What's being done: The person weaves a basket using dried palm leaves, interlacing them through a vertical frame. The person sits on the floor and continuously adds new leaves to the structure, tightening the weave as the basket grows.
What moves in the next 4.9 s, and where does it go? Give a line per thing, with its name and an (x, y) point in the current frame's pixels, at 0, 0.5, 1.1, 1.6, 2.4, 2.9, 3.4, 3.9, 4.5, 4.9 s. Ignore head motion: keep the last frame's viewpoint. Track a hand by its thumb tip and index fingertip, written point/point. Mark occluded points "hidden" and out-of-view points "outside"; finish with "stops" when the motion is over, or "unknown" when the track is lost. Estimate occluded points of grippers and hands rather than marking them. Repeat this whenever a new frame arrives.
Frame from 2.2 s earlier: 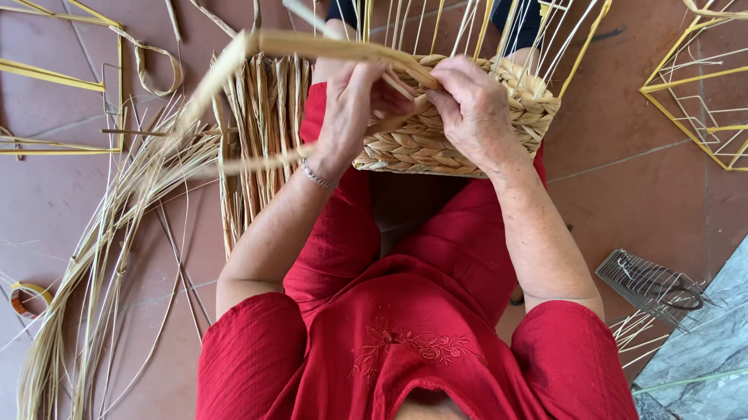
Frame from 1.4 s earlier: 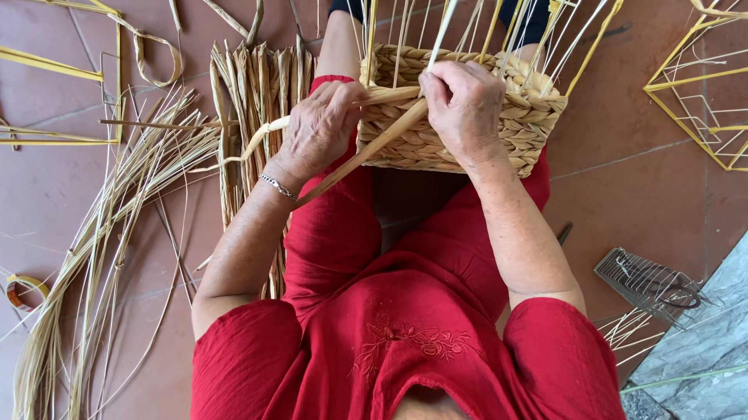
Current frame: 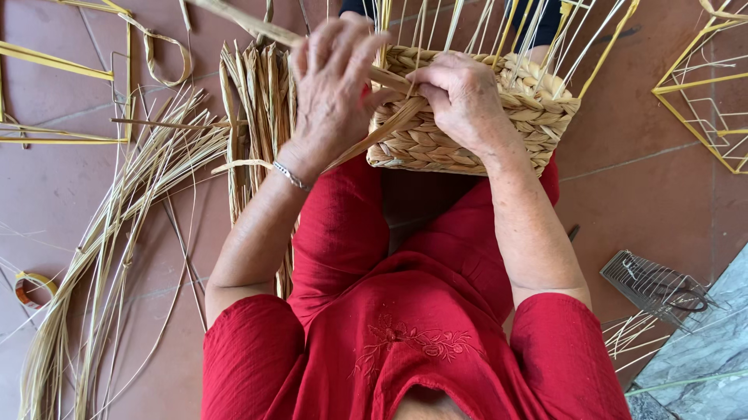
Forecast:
woven basket with yellow wire frame: (470, 113) (468, 113) (468, 115) (467, 114) (463, 112) (465, 113) (446, 103) (458, 122) (470, 109) (460, 110)
pale dried leaf strand with kinked tip: (339, 157) (347, 148) (259, 34) (403, 12) (287, 81) (264, 99) (341, 44) (395, 146) (411, 146) (381, 153)
straight tan dried leaf strand: (286, 39) (301, 98) (214, 57) (347, 159) (336, 156) (351, 33) (461, 16) (459, 52) (405, 48) (533, 48)
left hand: (392, 90)/(381, 56) (368, 116)/(349, 99) (351, 74)/(362, 46) (380, 53)/(381, 7) (301, 100)/(320, 104) (345, 50)/(328, 21) (330, 76)/(304, 42) (388, 144)/(361, 102) (517, 146)/(521, 138) (527, 90)/(530, 81)
right hand: (418, 84)/(414, 81) (411, 64)/(421, 57) (403, 68)/(408, 61) (388, 84)/(398, 83) (394, 77)/(397, 57) (385, 75)/(393, 68) (501, 59)/(503, 41) (555, 123)/(569, 99) (550, 111)/(559, 99) (555, 104)/(567, 98)

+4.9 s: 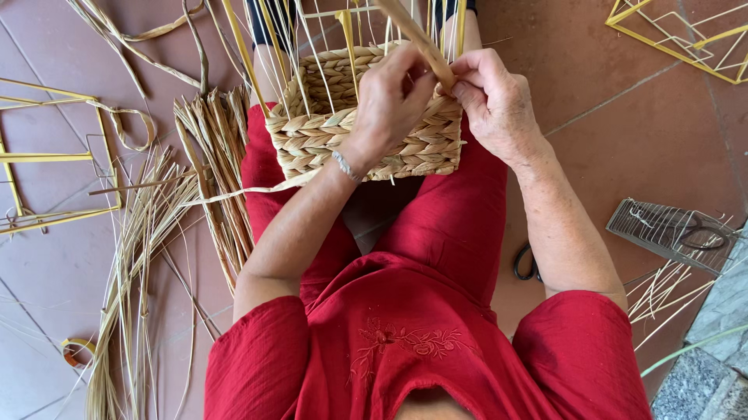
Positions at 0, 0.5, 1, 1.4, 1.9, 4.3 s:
pale dried leaf strand with kinked tip: (298, 180) (352, 182) (383, 160) (254, 83) (278, 111) (260, 164)
straight tan dried leaf strand: (411, 31) (293, 123) (299, 171) (291, 128) (287, 184) (356, 187)
left hand: (427, 72)/(427, 62) (385, 110)/(367, 94) (386, 176)/(368, 160) (372, 109)/(379, 97) (379, 75)/(393, 83) (343, 131)/(335, 117)
right hand: (451, 79)/(459, 70) (436, 90)/(440, 90) (426, 75)/(419, 66) (426, 96)/(424, 85) (430, 83)/(427, 74) (439, 60)/(439, 69)

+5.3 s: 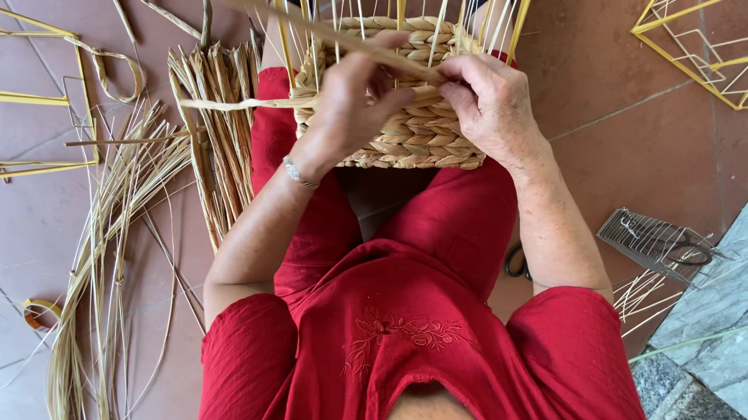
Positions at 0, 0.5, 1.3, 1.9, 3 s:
pale dried leaf strand with kinked tip: (286, 103) (293, 161) (265, 148) (407, 9) (343, 40)
straight tan dried leaf strand: (339, 39) (368, 43) (346, 102) (338, 160) (339, 140)
left hand: (404, 87)/(403, 44) (418, 104)/(422, 97) (365, 133)/(350, 121) (391, 53)/(396, 11) (314, 75)/(318, 75)
right hand: (444, 85)/(446, 70) (443, 70)/(444, 64) (417, 62)/(409, 63) (412, 58)/(416, 49) (394, 99)/(387, 82)

